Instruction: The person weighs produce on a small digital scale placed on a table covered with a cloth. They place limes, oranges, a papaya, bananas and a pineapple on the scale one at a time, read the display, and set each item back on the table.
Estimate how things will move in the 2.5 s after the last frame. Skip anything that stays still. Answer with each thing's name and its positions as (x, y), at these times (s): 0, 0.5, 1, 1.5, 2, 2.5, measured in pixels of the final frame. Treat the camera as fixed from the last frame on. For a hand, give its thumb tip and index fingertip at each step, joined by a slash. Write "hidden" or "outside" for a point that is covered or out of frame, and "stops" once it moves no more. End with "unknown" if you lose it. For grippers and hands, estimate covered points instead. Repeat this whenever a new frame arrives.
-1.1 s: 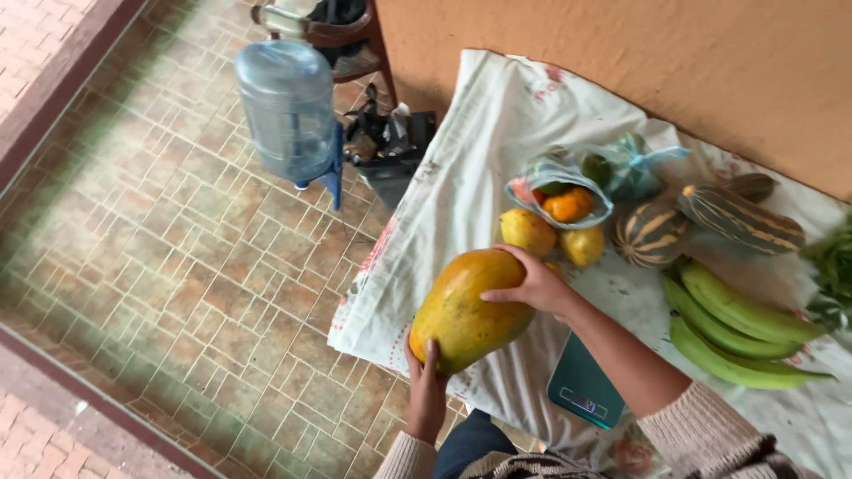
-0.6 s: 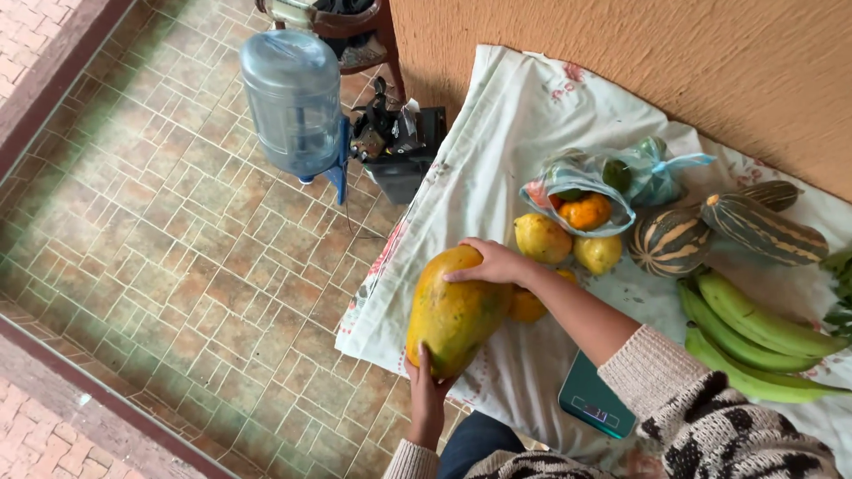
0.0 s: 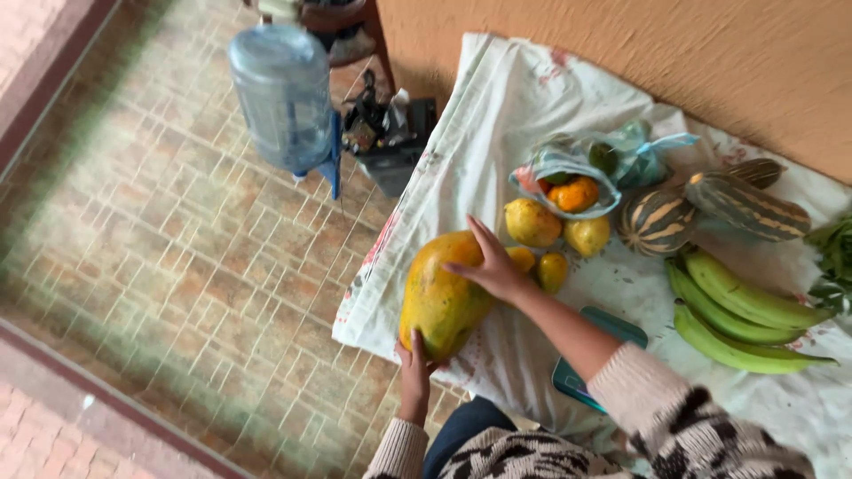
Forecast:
large yellow-green papaya: (445, 294) (458, 277) (458, 277) hidden hidden hidden
left hand: (411, 336)/(409, 329) (519, 321)/(507, 295) (733, 394)/(747, 368) outside outside outside
right hand: (447, 271)/(467, 219) (594, 345)/(597, 311) (729, 422)/(737, 400) outside outside outside

